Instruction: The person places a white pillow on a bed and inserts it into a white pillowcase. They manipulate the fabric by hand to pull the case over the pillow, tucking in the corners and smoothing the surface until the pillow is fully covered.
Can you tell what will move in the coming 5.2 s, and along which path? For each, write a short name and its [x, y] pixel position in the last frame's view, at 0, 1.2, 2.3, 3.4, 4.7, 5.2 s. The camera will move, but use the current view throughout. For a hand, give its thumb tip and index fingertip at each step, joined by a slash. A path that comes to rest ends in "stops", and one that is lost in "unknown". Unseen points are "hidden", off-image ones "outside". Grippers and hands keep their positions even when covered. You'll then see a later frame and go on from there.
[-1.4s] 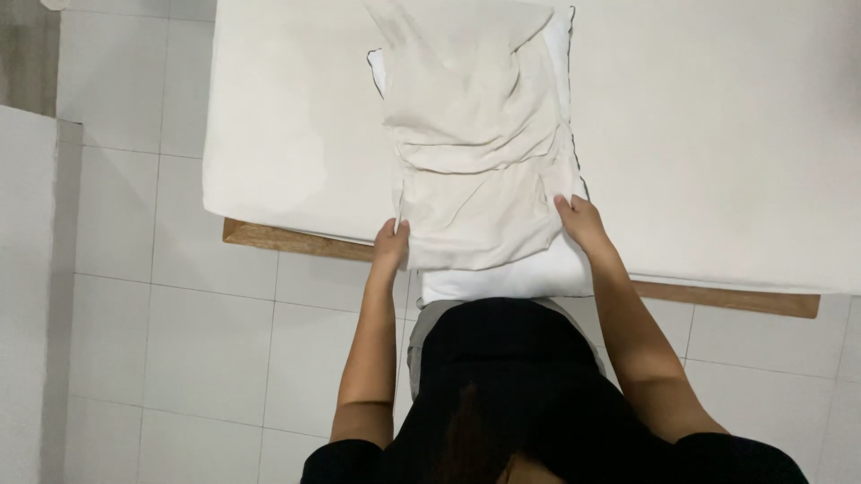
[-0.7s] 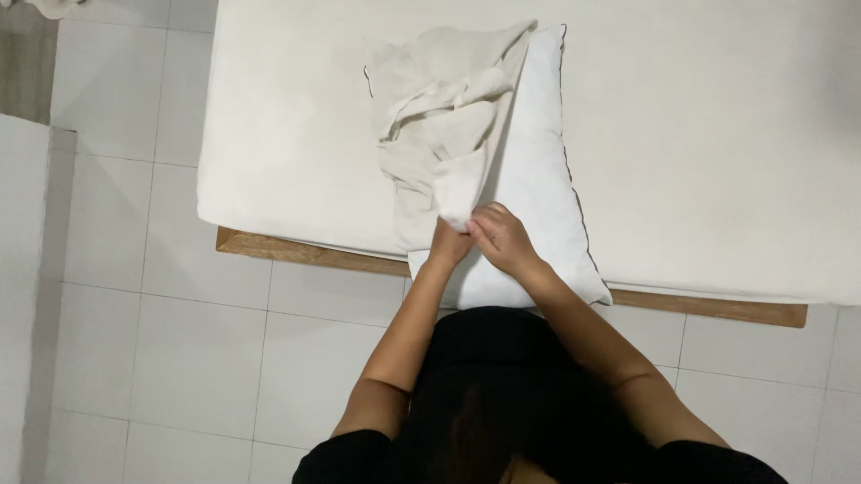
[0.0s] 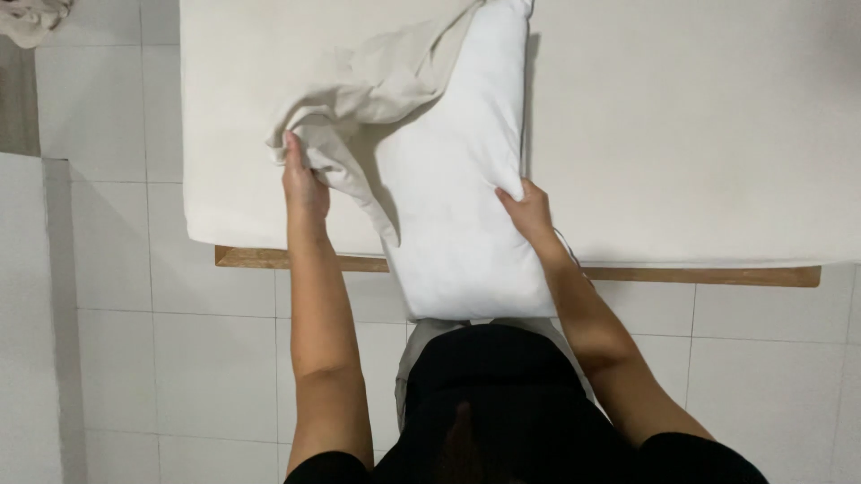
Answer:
white pillow with dark piping: [464, 175] [524, 207] [524, 207] [525, 212] [521, 193] [501, 228]
off-white pillowcase: [370, 94] [480, 159] [493, 160] [456, 85] hidden [404, 121]
left hand: [287, 135]/[314, 128] [536, 264]/[535, 248] [439, 171]/[418, 137] [426, 180]/[431, 175] unknown
right hand: [496, 191]/[506, 183] [566, 207]/[558, 196] [570, 166]/[597, 149] [576, 136]/[606, 99] [587, 252]/[568, 217] [572, 244]/[563, 227]

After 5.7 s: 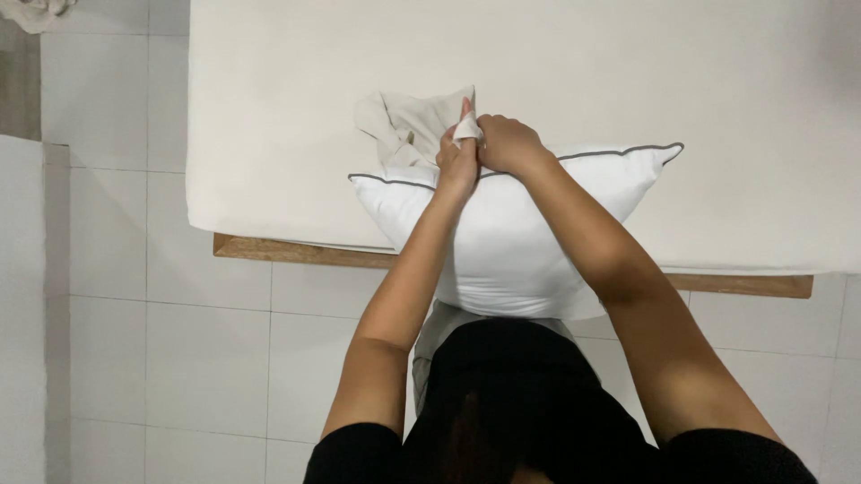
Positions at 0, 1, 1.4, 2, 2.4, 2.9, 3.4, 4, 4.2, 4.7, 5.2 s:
white pillow with dark piping: [511, 226] [511, 226] [511, 226] [511, 226] [511, 226] [511, 226] [511, 226] [511, 226] [511, 226] [511, 226] [497, 197]
off-white pillowcase: [417, 128] [480, 111] [475, 122] [500, 170] [486, 163] [476, 157] [475, 154] [473, 161] [451, 150] [452, 140] [459, 124]
left hand: [469, 118]/[459, 116] [390, 97]/[386, 89] [376, 145]/[376, 144] [418, 216]/[402, 201] [399, 201]/[398, 185] [392, 176]/[385, 166] [409, 186]/[404, 175] [416, 184]/[405, 173] [431, 201]/[422, 191] [383, 184]/[376, 174] [389, 140]/[396, 132]
right hand: [483, 154]/[486, 134] [580, 117]/[584, 101] [581, 149]/[575, 119] [611, 133]/[622, 124] [578, 159]/[570, 144] [558, 162]/[545, 148] [556, 162]/[544, 144] [534, 179]/[530, 153] [488, 169]/[465, 140] [475, 167]/[454, 153] [460, 160]/[442, 145]

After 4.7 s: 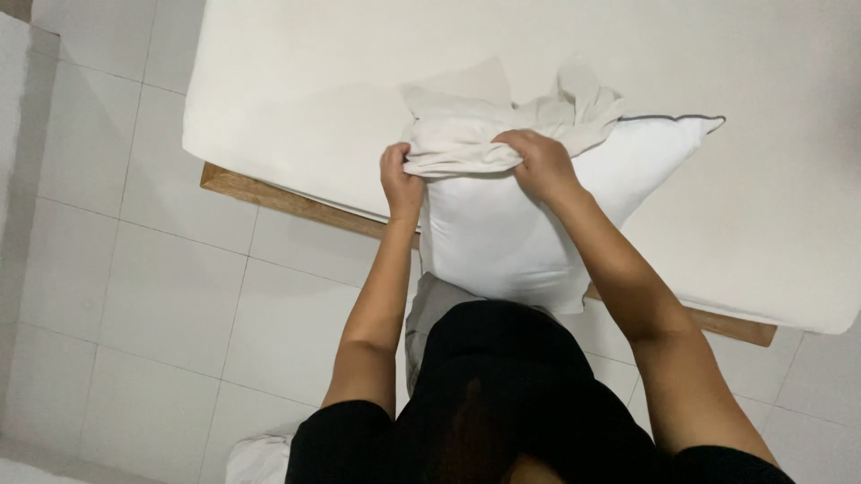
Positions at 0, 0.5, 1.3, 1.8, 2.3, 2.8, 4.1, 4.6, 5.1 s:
white pillow with dark piping: [525, 208] [526, 198] [544, 202] stops
off-white pillowcase: [498, 130] [502, 115] [496, 137] [487, 139] [537, 133] [510, 143] [506, 142] [490, 138] [501, 128]
left hand: [413, 162]/[409, 150] [421, 116]/[429, 110] [429, 188]/[421, 165] [457, 208]/[451, 194] [493, 176]/[496, 163] [477, 222]/[472, 201] [447, 221]/[454, 205] [426, 210]/[429, 201] [506, 209]/[501, 164]
right hand: [517, 163]/[498, 145] [503, 153]/[488, 134] [518, 169]/[489, 157] [516, 159]/[504, 150] [617, 174]/[603, 145] [574, 184]/[560, 169] [560, 182]/[538, 163] [543, 186]/[531, 170] [562, 174]/[552, 156]

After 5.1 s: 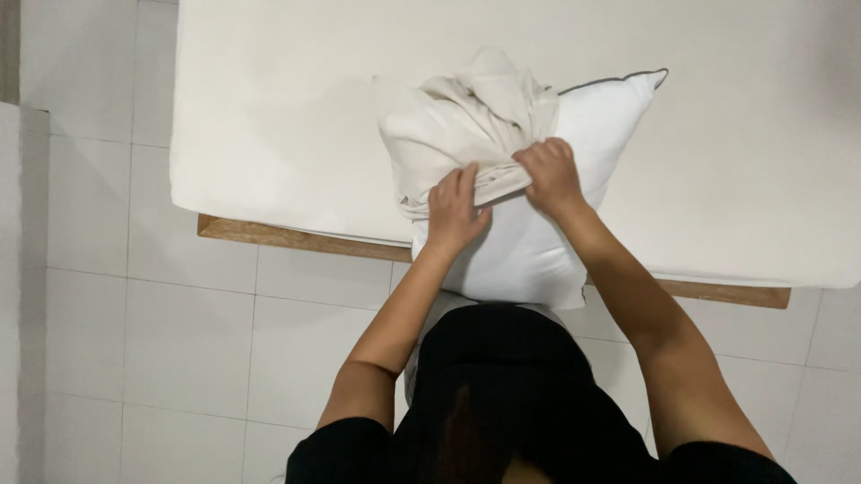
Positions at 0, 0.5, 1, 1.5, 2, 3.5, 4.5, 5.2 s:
white pillow with dark piping: [518, 199] [515, 193] [499, 206] [472, 200] [480, 201] [502, 212] [513, 210] [494, 208]
off-white pillowcase: [467, 134] [452, 135] [392, 131] [441, 129] [454, 129] [477, 151] [493, 145] [438, 137]
left hand: [484, 212]/[472, 170] [492, 197]/[499, 175] [448, 137]/[441, 127] [547, 179]/[554, 176] [556, 185]/[557, 180] [520, 213]/[536, 194] [543, 205]/[555, 187] [510, 162]/[534, 128]
right hand: [534, 170]/[521, 155] [585, 119]/[599, 116] [521, 175]/[525, 156] [504, 172]/[505, 165] [550, 165]/[555, 151] [566, 207]/[574, 199] [571, 187]/[585, 174] [522, 188]/[523, 177]

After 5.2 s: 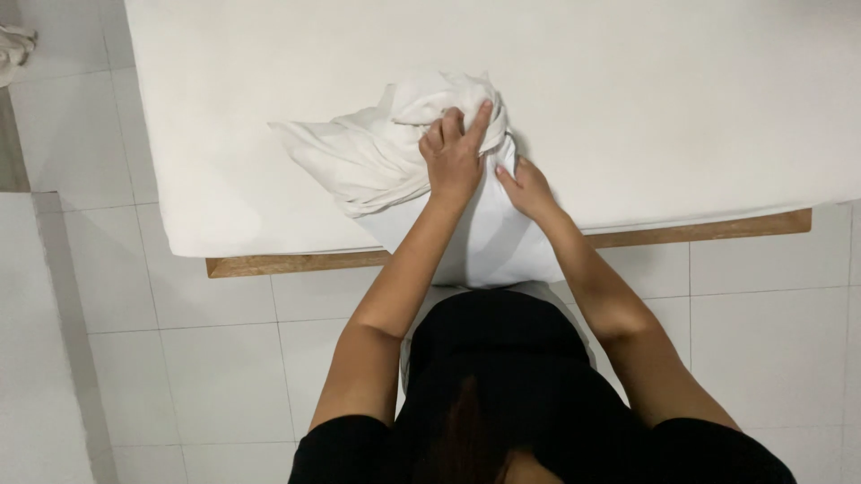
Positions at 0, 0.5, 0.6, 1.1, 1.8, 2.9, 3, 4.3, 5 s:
white pillow with dark piping: [464, 202] [453, 209] [452, 209] [441, 208] [452, 203] [452, 215] [452, 215] [457, 202] [460, 193]
off-white pillowcase: [397, 141] [391, 145] [400, 149] [384, 144] [428, 138] [406, 159] [410, 160] [424, 134] [430, 131]
left hand: [476, 149]/[489, 111] [500, 149]/[500, 143] [510, 177]/[508, 171] [467, 176]/[468, 155] [481, 186]/[484, 172] [452, 207]/[458, 186] [456, 197]/[465, 169] [484, 175]/[492, 151] [485, 153]/[489, 136]
right hand: [500, 171]/[500, 158] [474, 196]/[472, 179] [470, 200]/[471, 181] [474, 173]/[470, 137] [520, 152]/[519, 131] [480, 149]/[475, 136] [483, 154]/[479, 145] [517, 159]/[521, 129] [541, 165]/[527, 148]

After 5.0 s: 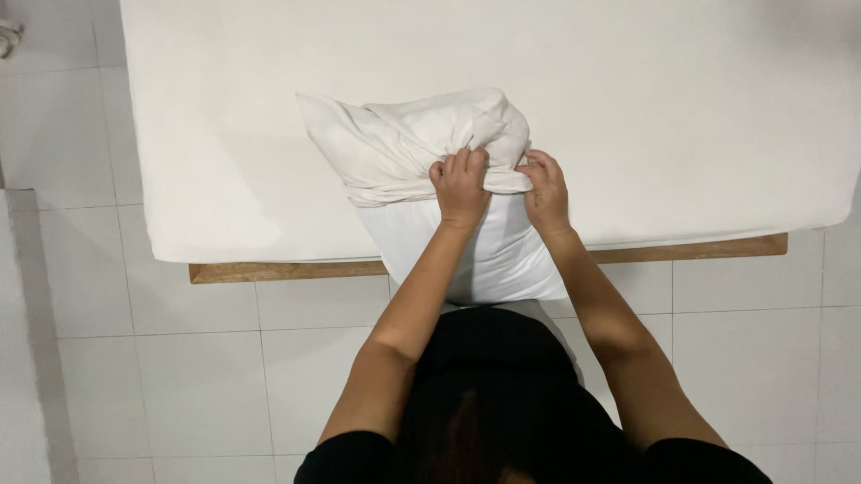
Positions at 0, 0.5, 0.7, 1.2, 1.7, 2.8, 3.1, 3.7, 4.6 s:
white pillow with dark piping: [455, 208] [454, 206] [452, 210] [454, 205] [463, 204] [459, 203] [460, 203] [462, 195] [487, 226]
off-white pillowcase: [424, 144] [413, 147] [411, 148] [425, 141] [435, 139] [400, 162] [410, 153] [414, 126] [414, 126]
left hand: [481, 170]/[485, 154] [480, 175]/[484, 156] [486, 182]/[486, 157] [492, 183]/[497, 172] [379, 181]/[376, 169] [421, 238]/[404, 219] [420, 227]/[406, 212] [415, 244]/[406, 243] [446, 205]/[434, 221]
right hand: [535, 183]/[521, 166] [528, 177]/[520, 162] [530, 171]/[520, 160] [532, 169]/[531, 156] [543, 164]/[547, 141] [506, 184]/[499, 175] [494, 201]/[502, 176] [523, 232]/[541, 224] [570, 205]/[574, 191]

